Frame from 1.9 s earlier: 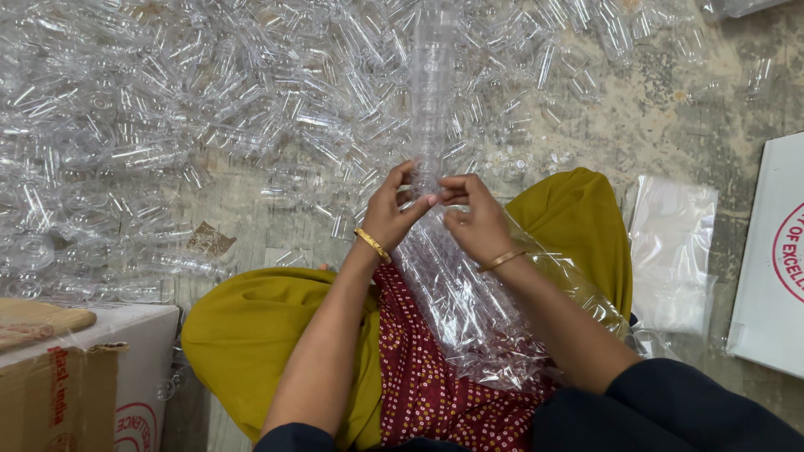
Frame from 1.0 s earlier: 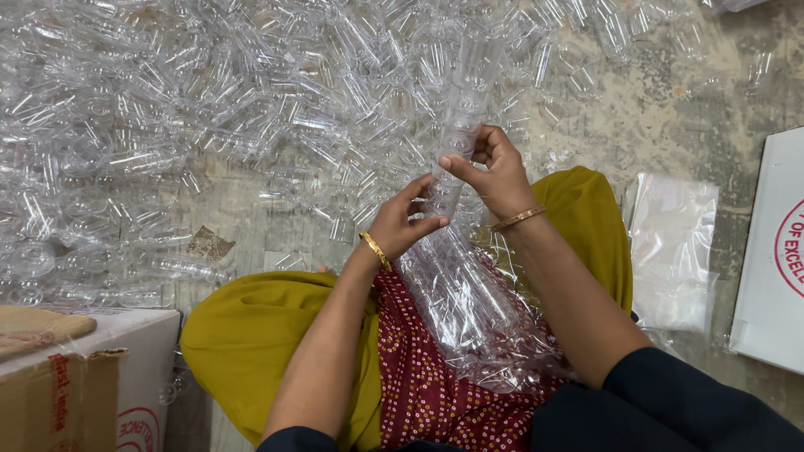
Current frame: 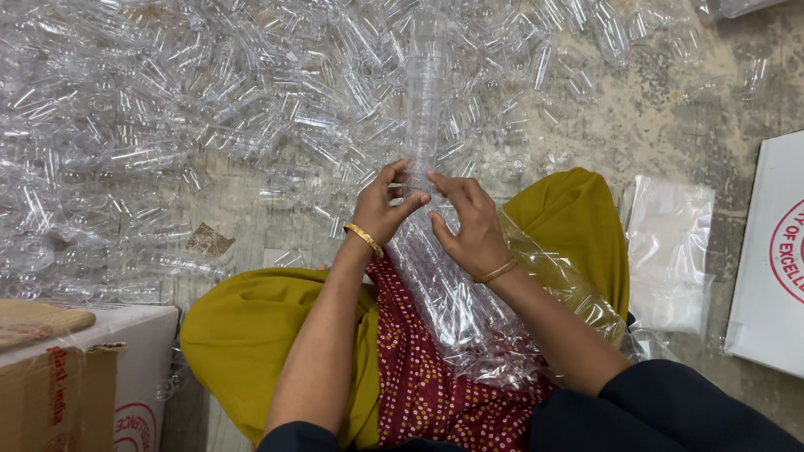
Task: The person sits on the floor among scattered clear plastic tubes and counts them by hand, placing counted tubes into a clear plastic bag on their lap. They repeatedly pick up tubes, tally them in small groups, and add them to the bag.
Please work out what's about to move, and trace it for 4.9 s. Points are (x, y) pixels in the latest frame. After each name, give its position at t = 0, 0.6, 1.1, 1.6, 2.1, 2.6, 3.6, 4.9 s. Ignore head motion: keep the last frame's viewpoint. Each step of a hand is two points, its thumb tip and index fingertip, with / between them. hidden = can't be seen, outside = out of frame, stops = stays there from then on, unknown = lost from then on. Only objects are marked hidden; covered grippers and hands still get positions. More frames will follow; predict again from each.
long stack of clear plastic tubes: (423, 107) (443, 119) (449, 125) (456, 131) (408, 120) (410, 123) (413, 125) (627, 344)
left hand: (427, 200)/(408, 161) (431, 209)/(413, 170) (427, 209)/(410, 169) (421, 210)/(411, 171) (421, 200)/(419, 172) (413, 183)/(409, 145) (402, 187)/(412, 154) (578, 366)/(589, 349)
right hand: (432, 216)/(430, 174) (442, 194)/(446, 158) (463, 171)/(467, 139) (499, 110)/(512, 58) (419, 226)/(428, 197) (423, 227)/(439, 191) (427, 227)/(443, 193) outside/(685, 409)

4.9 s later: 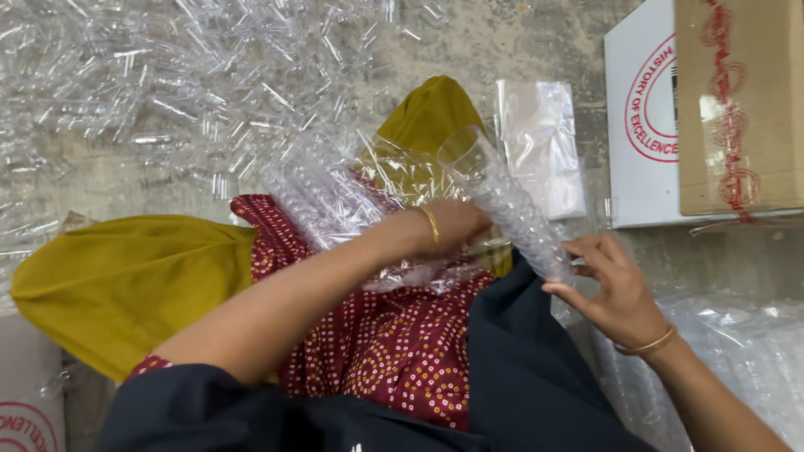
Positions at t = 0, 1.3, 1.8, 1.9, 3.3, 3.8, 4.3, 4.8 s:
second stack of clear plastic tubes: hidden hidden hidden hidden (252, 91) (255, 101) (243, 88) (230, 79)
left hand: (478, 245)/(486, 229) (274, 123)/(289, 92) (254, 137)/(251, 110) (249, 127)/(231, 89) (275, 106)/(241, 63) (247, 82)/(250, 68) (213, 63)/(244, 47) (210, 59)/(237, 40)
right hand: (548, 290)/(561, 244) (535, 197)/(523, 200) (328, 78)/(322, 64) (313, 83)/(293, 58) (304, 65)/(298, 32) (322, 64)/(323, 32) (262, 38)/(252, 25) (282, 79)/(274, 42)

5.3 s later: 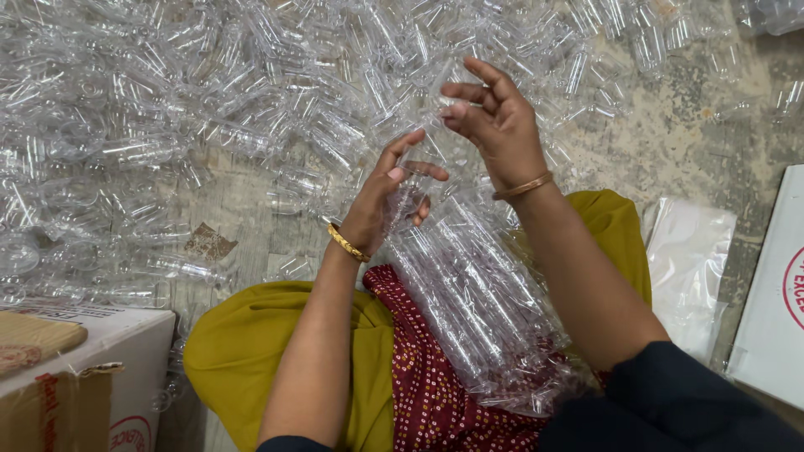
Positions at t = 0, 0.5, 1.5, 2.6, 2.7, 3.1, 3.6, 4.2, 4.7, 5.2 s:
second stack of clear plastic tubes: (408, 186) (360, 164) (354, 165) (415, 193) (408, 181) (388, 173) (401, 171) (409, 172) stops
short clear plastic tube: (452, 107) (417, 145) hidden hidden hidden hidden hidden hidden hidden hidden
short clear plastic tube: hidden hidden hidden hidden hidden hidden hidden hidden (487, 151) (468, 166)
left hand: (403, 167)/(421, 130) (350, 146)/(339, 111) (362, 173)/(319, 121) (408, 189)/(399, 138) (402, 178)/(384, 125) (378, 170)/(360, 115) (406, 184)/(392, 133) (410, 178)/(399, 136) (401, 181)/(398, 133) (404, 183)/(398, 130)
right hand: (454, 107)/(466, 57) (438, 170)/(436, 139) outside (450, 157)/(416, 137) (446, 162)/(445, 110) (411, 239)/(410, 212) outside (499, 191)/(501, 154) (492, 168)/(496, 121) (484, 175)/(482, 120)

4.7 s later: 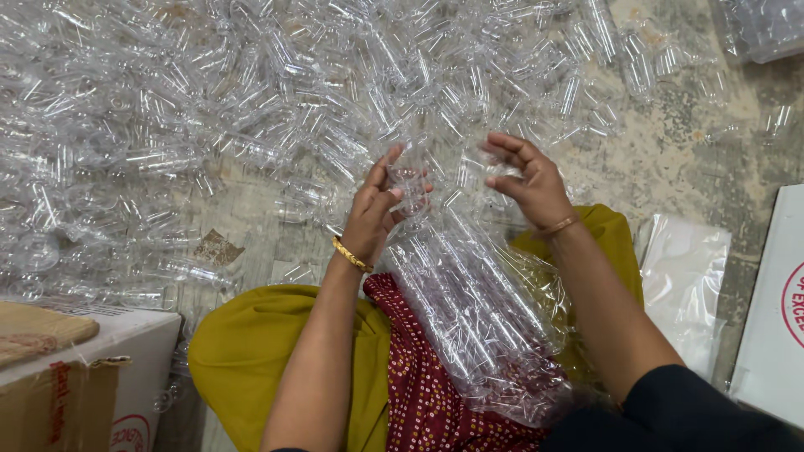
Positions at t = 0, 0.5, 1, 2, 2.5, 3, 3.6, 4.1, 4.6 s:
second stack of clear plastic tubes: (408, 178) (409, 182) (428, 202) (428, 180) (353, 153) (380, 164) (398, 166) (440, 189) (389, 157)
short clear plastic tube: (484, 166) (464, 179) (468, 134) hidden hidden hidden hidden hidden hidden
short clear plastic tube: hidden hidden hidden hidden hidden hidden (490, 158) (478, 170) hidden
left hand: (400, 191)/(399, 147) (402, 193)/(398, 144) (431, 215)/(427, 165) (417, 228)/(407, 184) (364, 186)/(335, 147) (384, 199)/(361, 155) (380, 208)/(372, 173) (402, 224)/(407, 186) (410, 194)/(399, 159)
right hand: (488, 181)/(492, 137) (479, 186)/(478, 135) (468, 149)/(474, 119) (442, 169)/(460, 127) (412, 165)/(408, 134) unknown

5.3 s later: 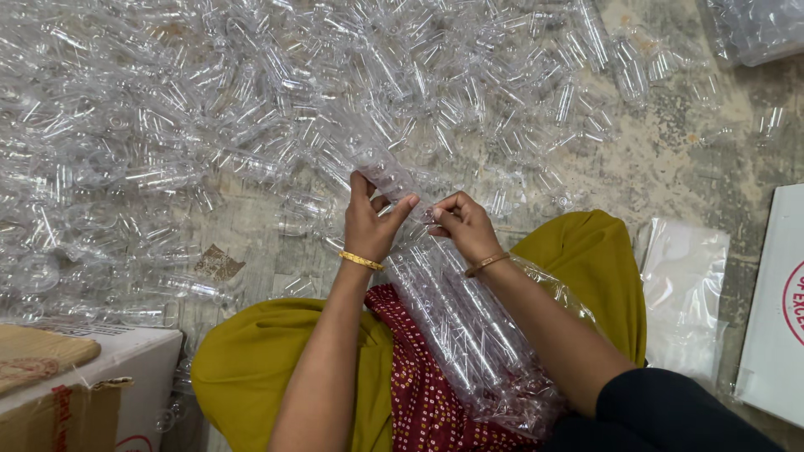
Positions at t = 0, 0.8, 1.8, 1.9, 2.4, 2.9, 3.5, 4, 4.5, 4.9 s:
second stack of clear plastic tubes: (381, 169) (419, 185) (355, 133) (357, 132) (359, 128) (325, 129) (322, 127) (335, 153) (371, 161) (383, 174)
left hand: (415, 199)/(382, 173) (377, 226)/(382, 182) (387, 189)/(379, 155) (392, 191)/(382, 154) (390, 189)/(380, 150) (366, 177)/(360, 144) (364, 193)/(367, 144) (357, 214)/(382, 167) (336, 182)/(336, 135) (339, 178)/(344, 133)
right hand: (438, 211)/(439, 211) (480, 174)/(482, 140) (448, 235)/(444, 210) (447, 239)/(440, 211) (449, 236)/(434, 211) (450, 237)/(431, 212) (442, 248)/(429, 218) (431, 258)/(418, 226) stops

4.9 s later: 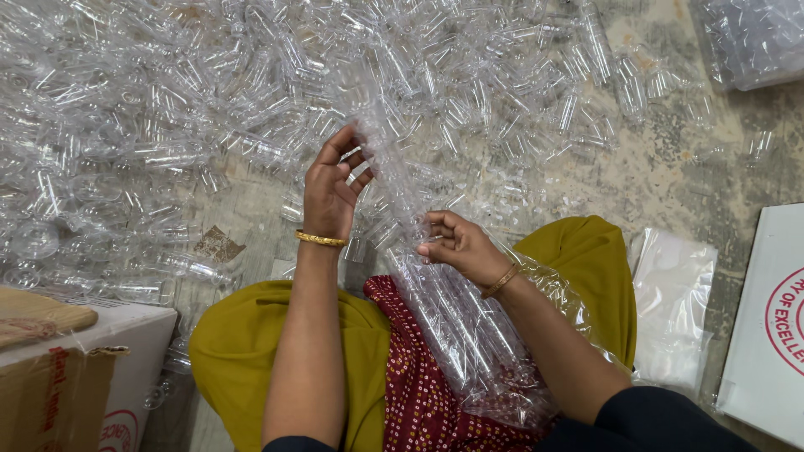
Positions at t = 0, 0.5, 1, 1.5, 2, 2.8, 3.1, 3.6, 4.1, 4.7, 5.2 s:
second stack of clear plastic tubes: (387, 166) (384, 179) (389, 186) (422, 184) (433, 161) (390, 196) (395, 192) (388, 184) (384, 186) (382, 187) (386, 194)
left hand: (345, 165)/(352, 123) (346, 148)/(326, 122) (331, 144)/(323, 128) (348, 163)/(343, 140) (357, 166)/(369, 161) (322, 147)/(323, 130) (347, 154)/(346, 133) (338, 150)/(333, 116) (326, 143)/(330, 118) (328, 141)/(330, 114) (340, 143)/(347, 114)
right hand: (424, 249)/(422, 221) (430, 259)/(435, 227) (439, 259)/(446, 226) (470, 233)/(479, 198) (467, 188)/(483, 139) (441, 266)/(447, 225) (431, 265)/(439, 223) (421, 269)/(440, 227) (424, 274)/(432, 236) (424, 270)/(425, 233) (417, 279)/(428, 239)

